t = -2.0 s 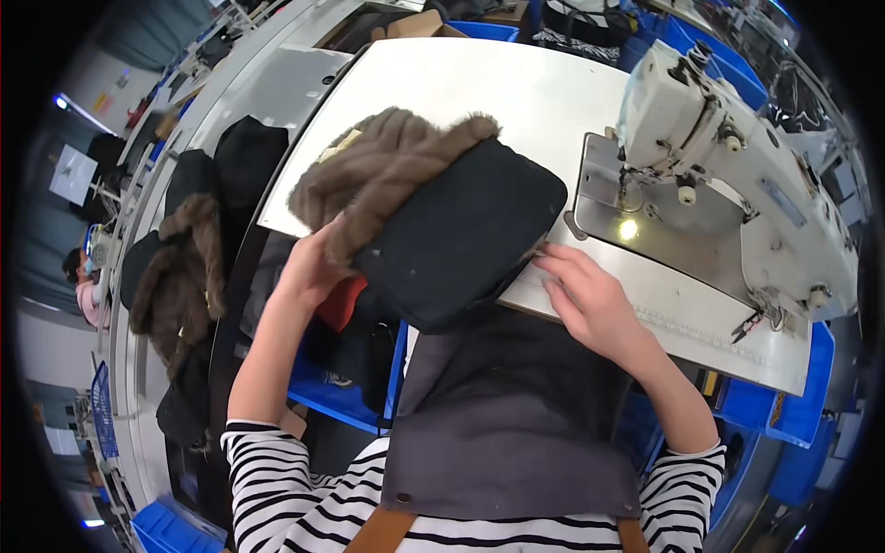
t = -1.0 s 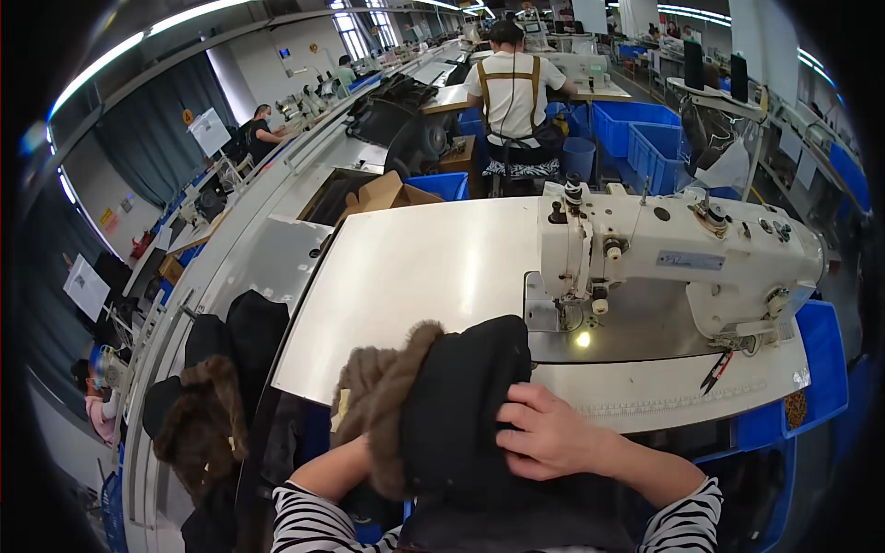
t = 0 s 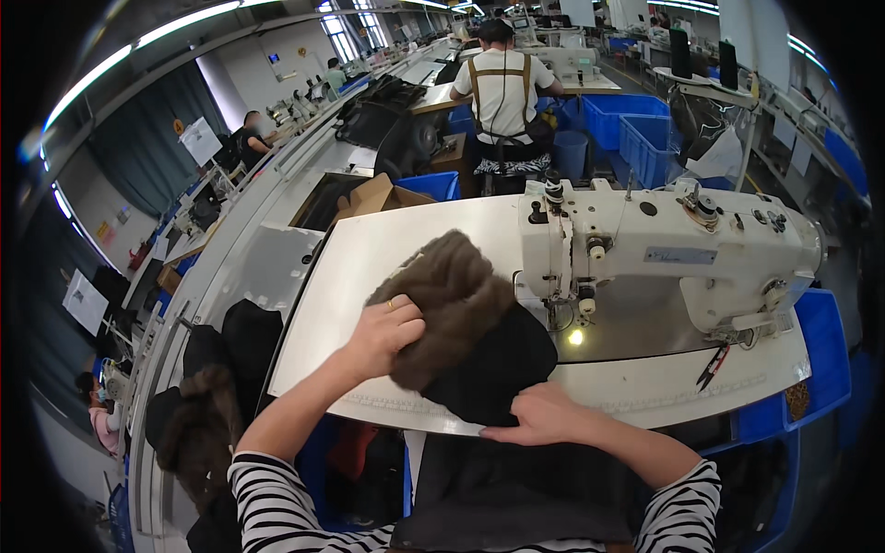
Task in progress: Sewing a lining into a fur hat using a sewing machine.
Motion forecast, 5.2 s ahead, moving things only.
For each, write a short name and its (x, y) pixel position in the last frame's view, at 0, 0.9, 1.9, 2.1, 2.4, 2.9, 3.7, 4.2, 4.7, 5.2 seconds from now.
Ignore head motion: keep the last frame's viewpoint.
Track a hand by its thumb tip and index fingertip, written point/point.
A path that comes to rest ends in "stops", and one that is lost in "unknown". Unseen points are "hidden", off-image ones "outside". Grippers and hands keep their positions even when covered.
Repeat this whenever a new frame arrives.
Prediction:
brown fur hat with black lining: (463, 325) (439, 345) (461, 360) (466, 361) (473, 364) (476, 365) (478, 362) (392, 345) (454, 332) (454, 332)
left hand: (417, 330)/(416, 327) (395, 309)/(404, 286) (517, 391)/(529, 373) (516, 393)/(534, 376) (516, 386)/(537, 376) (513, 386)/(536, 379) (516, 368)/(520, 363) (477, 351)/(481, 345) (548, 345)/(554, 333) (535, 353)/(548, 336)
right hand: (488, 430)/(530, 422) (466, 414)/(501, 415) (546, 391)/(548, 396) (547, 393)/(553, 396) (543, 395)/(555, 381) (541, 399)/(548, 388) (540, 398)/(546, 394) (466, 373)/(447, 379) (575, 369)/(573, 361) (575, 359)/(561, 349)

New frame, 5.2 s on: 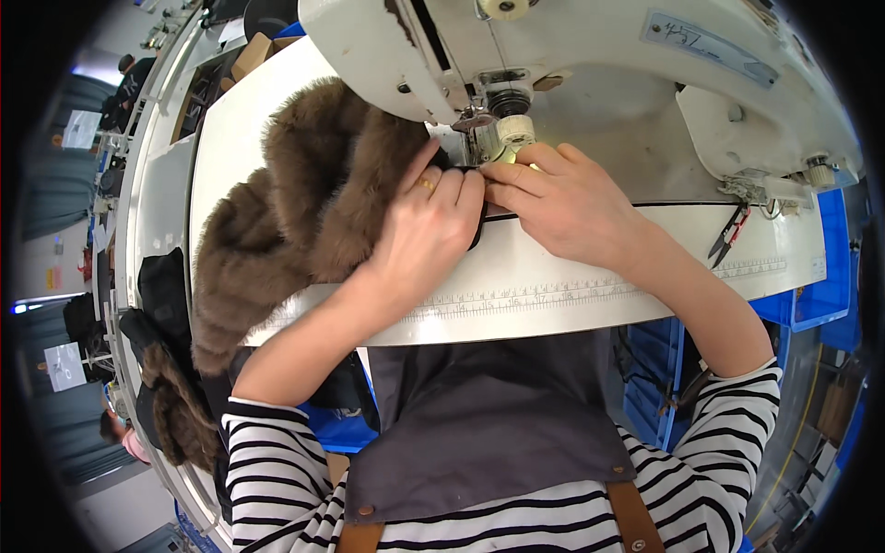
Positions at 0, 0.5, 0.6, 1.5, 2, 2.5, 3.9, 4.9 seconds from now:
brown fur hat with black lining: (325, 207) (322, 192) (319, 188) (316, 173) (318, 173) (315, 176) (308, 161) (314, 165)
left hand: (457, 205)/(472, 175) (454, 219)/(471, 187) (450, 214)/(470, 188) (455, 215)/(467, 190) (459, 214)/(471, 186) (459, 202)/(470, 177) (437, 192)/(452, 162) (456, 194)/(470, 163)
right hand: (523, 206)/(498, 192) (487, 166)/(493, 156) (484, 164)/(490, 155) (483, 167)/(495, 162) (513, 183)/(509, 175) (522, 189)/(518, 183) (524, 185)/(486, 151) (516, 186)/(516, 185)

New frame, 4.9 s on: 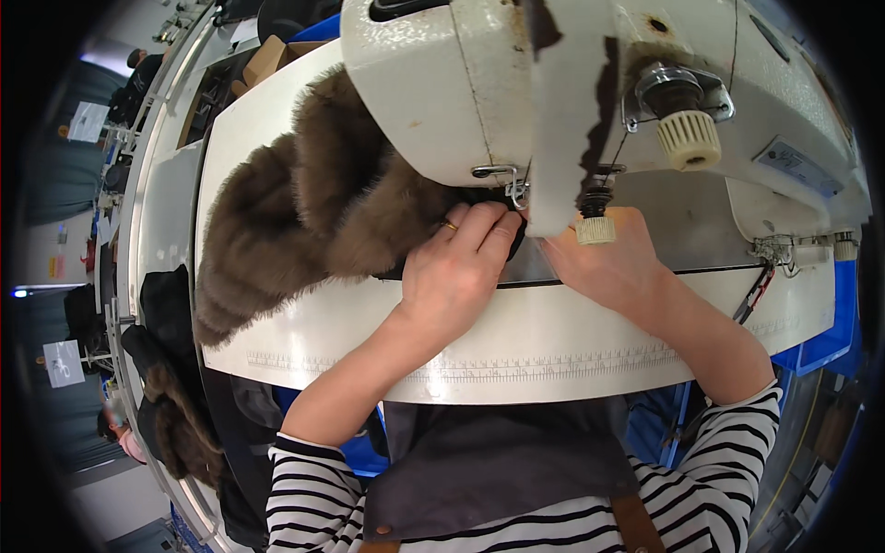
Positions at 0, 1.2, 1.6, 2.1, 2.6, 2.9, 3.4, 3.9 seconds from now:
brown fur hat with black lining: (336, 205) (308, 230) (319, 223) (318, 218) (347, 220) (348, 252) (344, 264) (354, 289)
left hand: (491, 246)/(509, 216) (493, 249)/(503, 216) (487, 246)/(500, 224) (484, 237)/(495, 223) (350, 30)/outside (435, 171)/(454, 133) (449, 165)/(471, 138) (442, 201)/(480, 157)
right hand: (553, 241)/(553, 239) (540, 267)/(536, 253) (549, 264)/(549, 259) (544, 258)/(544, 253) (481, 325)/(462, 277) (411, 350)/(420, 294) (521, 261)/(509, 228) (493, 255)/(481, 244)

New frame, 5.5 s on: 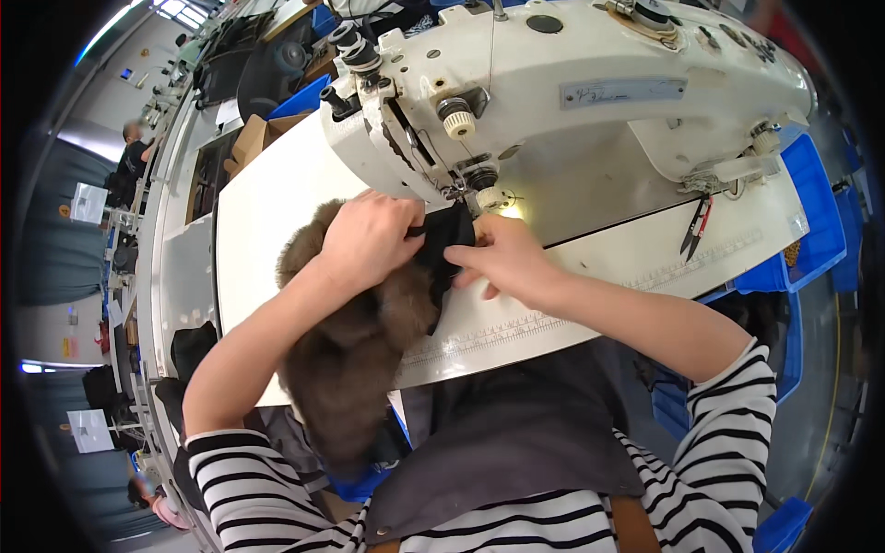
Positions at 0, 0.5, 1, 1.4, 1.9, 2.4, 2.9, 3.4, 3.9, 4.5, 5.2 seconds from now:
brown fur hat with black lining: (371, 311) (367, 311) (341, 278) (343, 276) (347, 280) (342, 283) (343, 276) (345, 277) (353, 268) (357, 252) (359, 252)
left hand: (412, 241)/(403, 225) (421, 223)/(437, 201) (436, 212)/(440, 188) (444, 228)/(432, 226) (431, 235)/(424, 229) (436, 232)/(432, 226) (446, 260)/(450, 235) (443, 237)/(445, 230) (476, 270)/(470, 239) (479, 275)/(469, 235) (479, 266)/(473, 229)
right hand: (448, 252)/(467, 252) (432, 251)/(452, 259) (403, 222)/(421, 221) (454, 243)/(454, 250) (452, 246)/(450, 245) (461, 247)/(449, 243) (468, 255)/(449, 249) (472, 258)/(449, 245) (502, 239)/(483, 225) (510, 233)/(495, 228) (511, 234)/(515, 239)

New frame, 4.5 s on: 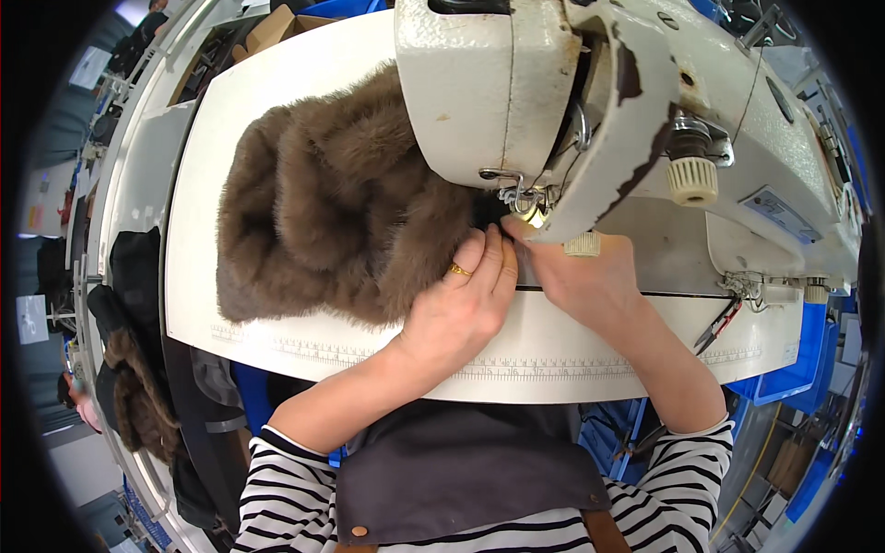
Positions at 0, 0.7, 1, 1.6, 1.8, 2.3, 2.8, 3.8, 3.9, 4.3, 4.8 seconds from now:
brown fur hat with black lining: (348, 207) (350, 209) (345, 201) (341, 192) (341, 189) (361, 197) (348, 273) (348, 272) (348, 270) (340, 273) (338, 276)
left hand: (489, 289)/(497, 239) (493, 278)/(504, 235) (485, 275)/(496, 228) (478, 253)/(496, 212) (480, 246)/(499, 207) (368, 81)/(377, 51) (443, 189)/(450, 157) (459, 231)/(456, 223) (454, 230)/(453, 222) (438, 214)/(435, 198) (436, 212)/(447, 178)
right hand: (539, 250)/(525, 239) (539, 252)/(543, 260) (539, 246)/(513, 225) (539, 244)/(546, 253) (539, 241)/(543, 245) (521, 249)/(497, 228) (522, 251)/(496, 225) (512, 269)/(503, 228) (496, 273)/(488, 231) (455, 269)/(458, 228) (461, 230)/(457, 230)

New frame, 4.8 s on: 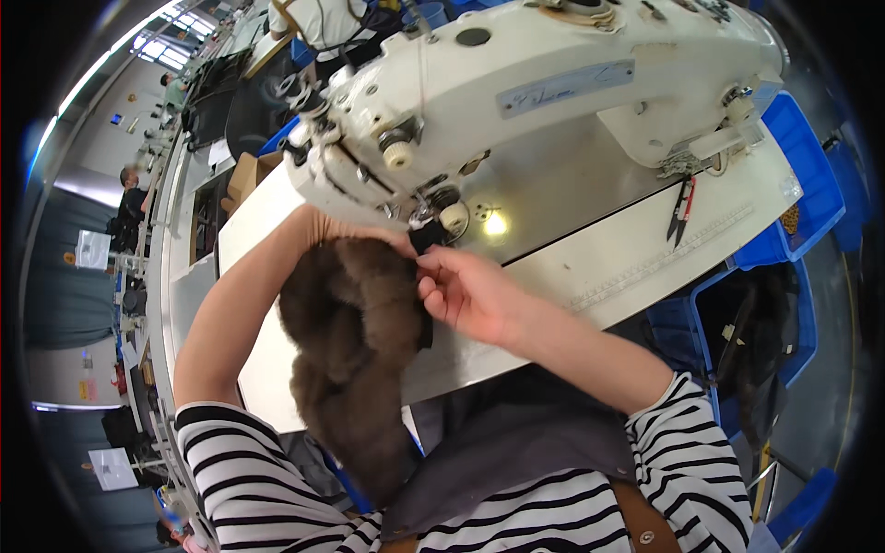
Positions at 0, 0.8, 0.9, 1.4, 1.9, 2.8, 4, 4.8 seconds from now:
brown fur hat with black lining: (357, 325) (366, 322) (358, 323) (364, 321) (369, 330) (323, 318) (364, 342) (338, 317)
left hand: (403, 254)/(406, 229) (375, 220)/(403, 232) (374, 226)/(404, 237) (366, 234)/(397, 237) (403, 244)/(439, 248) (378, 246)/(378, 205) (430, 254)/(403, 233) (429, 256)/(432, 251)
right hand: (421, 257)/(421, 259) (426, 231)/(400, 245) (413, 234)/(403, 251) (416, 220)/(426, 231) (429, 228)/(423, 234) (377, 259)/(403, 246) (450, 249)/(460, 256) (451, 252)/(458, 270)

